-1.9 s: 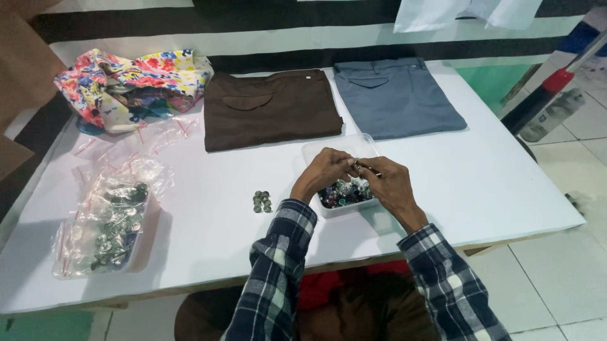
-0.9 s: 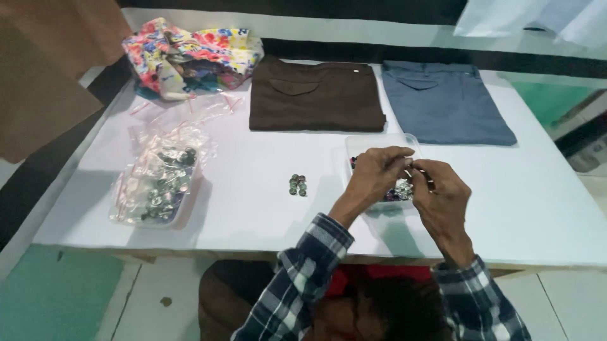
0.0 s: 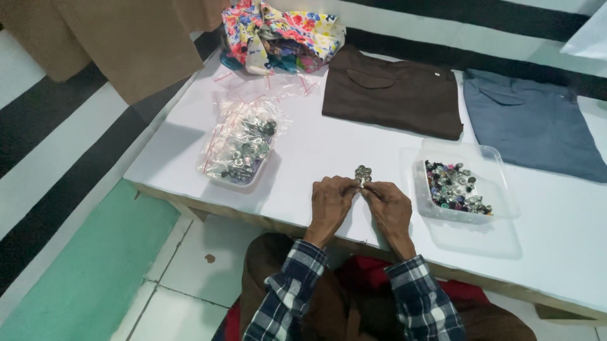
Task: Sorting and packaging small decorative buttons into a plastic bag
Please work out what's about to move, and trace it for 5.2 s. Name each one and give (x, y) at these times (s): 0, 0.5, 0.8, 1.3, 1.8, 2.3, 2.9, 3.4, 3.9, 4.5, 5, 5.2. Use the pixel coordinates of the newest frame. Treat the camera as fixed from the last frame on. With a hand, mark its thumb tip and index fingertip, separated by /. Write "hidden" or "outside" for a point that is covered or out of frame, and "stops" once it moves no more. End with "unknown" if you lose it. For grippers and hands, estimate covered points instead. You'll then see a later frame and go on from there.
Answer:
small clear zip bag: hidden hidden hidden hidden (281, 125) (290, 123) (358, 130) (365, 133) (370, 123) (366, 131) (359, 138) (357, 139)
left hand: (357, 190)/(358, 186) (355, 191)/(353, 182) (355, 191)/(353, 180) (322, 182)/(322, 163) (313, 183)/(315, 163) (313, 182)/(311, 158) (349, 124)/(343, 118) (358, 134)/(355, 127) (358, 138)/(355, 137) (355, 143)/(360, 137) (357, 137)/(363, 137) (354, 139)/(357, 142)
right hand: (363, 191)/(366, 183) (362, 192)/(368, 182) (364, 191)/(370, 182) (321, 155)/(326, 147) (288, 132)/(284, 132) (305, 126)/(305, 126) (368, 130)/(364, 135) (374, 140)/(369, 133) (373, 127)/(384, 121) (380, 146)/(369, 139) (362, 148)/(363, 137) (354, 151)/(357, 136)

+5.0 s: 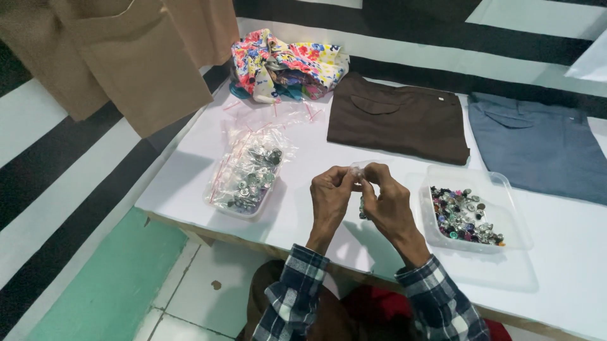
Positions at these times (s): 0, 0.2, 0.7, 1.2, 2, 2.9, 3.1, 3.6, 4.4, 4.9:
small clear zip bag: (358, 173) (357, 174) (360, 179) (365, 173) (367, 191) (344, 194) (345, 197) (350, 200) (344, 198) (348, 200)
small metallic button: (362, 216) (362, 216) (362, 216) (362, 216) (362, 216) (362, 216) (362, 216) (362, 216) (362, 214) (368, 185)
small metallic button: (373, 207) (373, 207) (373, 207) (373, 207) (373, 207) (373, 206) (376, 207) (365, 182) hidden hidden
left hand: (357, 172)/(363, 172) (355, 173)/(357, 176) (351, 183)/(354, 177) (355, 173)/(355, 167) (361, 184)/(366, 182) (340, 190)/(339, 190) (342, 190)/(340, 190) (350, 192)/(346, 193) (340, 192)/(339, 190) (345, 192)/(344, 193)
right hand: (362, 182)/(363, 172) (355, 185)/(357, 171) (361, 182)/(363, 173) (373, 181)/(365, 180) (384, 188)/(377, 186) (378, 211)/(370, 204) (380, 217)/(376, 210) (368, 188)/(366, 178) (364, 218)/(359, 211) (372, 187)/(367, 178)

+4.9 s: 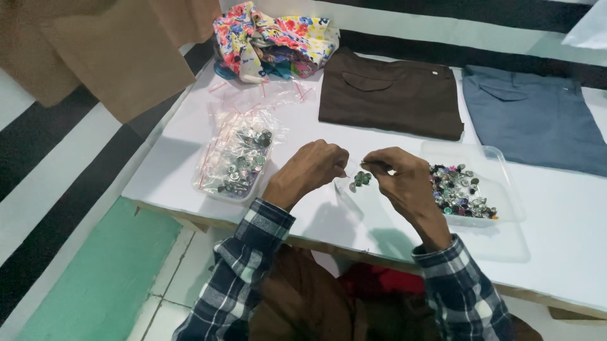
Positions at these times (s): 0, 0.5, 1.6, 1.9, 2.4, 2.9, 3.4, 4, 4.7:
small clear zip bag: (344, 180) (339, 177) (345, 180) (340, 179) (337, 177) (342, 178) (331, 177) (337, 179) (355, 177)
small metallic button: (367, 177) (367, 177) (351, 160) hidden hidden hidden hidden hidden hidden
small metallic button: (360, 174) (360, 174) (360, 174) (360, 174) (363, 182) (349, 152) hidden hidden hidden
small metallic button: (354, 187) (354, 187) (354, 187) (354, 187) (354, 187) (354, 187) (348, 181) (342, 159) hidden
left hand: (341, 172)/(340, 172) (335, 168)/(335, 170) (341, 172)/(341, 173) (338, 170)/(337, 173) (335, 170)/(331, 173) (341, 173)/(337, 174) (329, 169)/(326, 172) (335, 173)/(333, 176) (351, 177)/(360, 148)
right hand: (368, 165)/(363, 156) (375, 167)/(369, 157) (355, 161)/(348, 154) (360, 156)/(351, 150) (365, 189)/(361, 179) (354, 161)/(347, 149) (351, 187)/(345, 180) (348, 167)/(339, 154) (365, 176)/(364, 175)

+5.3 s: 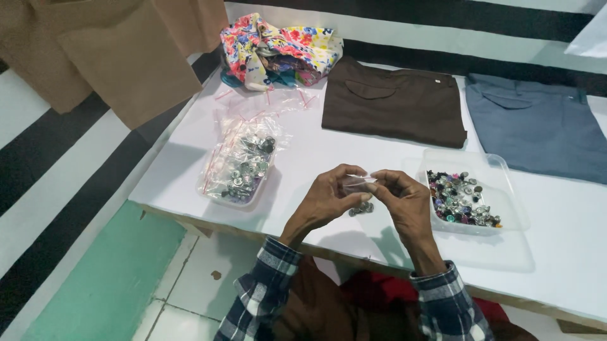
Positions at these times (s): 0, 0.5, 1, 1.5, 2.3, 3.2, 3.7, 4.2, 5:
small clear zip bag: (359, 194) (356, 193) (299, 159) (241, 146) (241, 147) (255, 148) stops
left hand: (367, 200)/(370, 176) (366, 189)/(368, 185) (289, 139)/(290, 138) (229, 135)/(225, 130) (221, 133)/(218, 126) (399, 157)/(406, 146) (445, 184)/(451, 183) (445, 179)/(453, 180) (469, 173)/(476, 171)
right hand: (365, 187)/(372, 174) (364, 188)/(366, 182) (303, 160)/(307, 148) (247, 150)/(248, 133) (253, 158)/(254, 137) (448, 152)/(445, 144) (479, 195)/(466, 182) (472, 188)/(464, 181) (482, 177)/(481, 167)

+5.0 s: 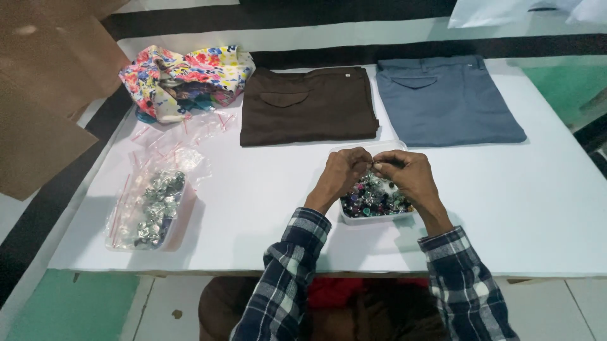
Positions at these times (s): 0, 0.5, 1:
small dark shiny button: (373, 163) (299, 173) (283, 194)
left hand: (367, 165)/(373, 161) (296, 175)/(296, 170) (276, 196)/(279, 191)
right hand: (376, 168)/(374, 157) (304, 178)/(301, 169) (289, 197)/(287, 192)

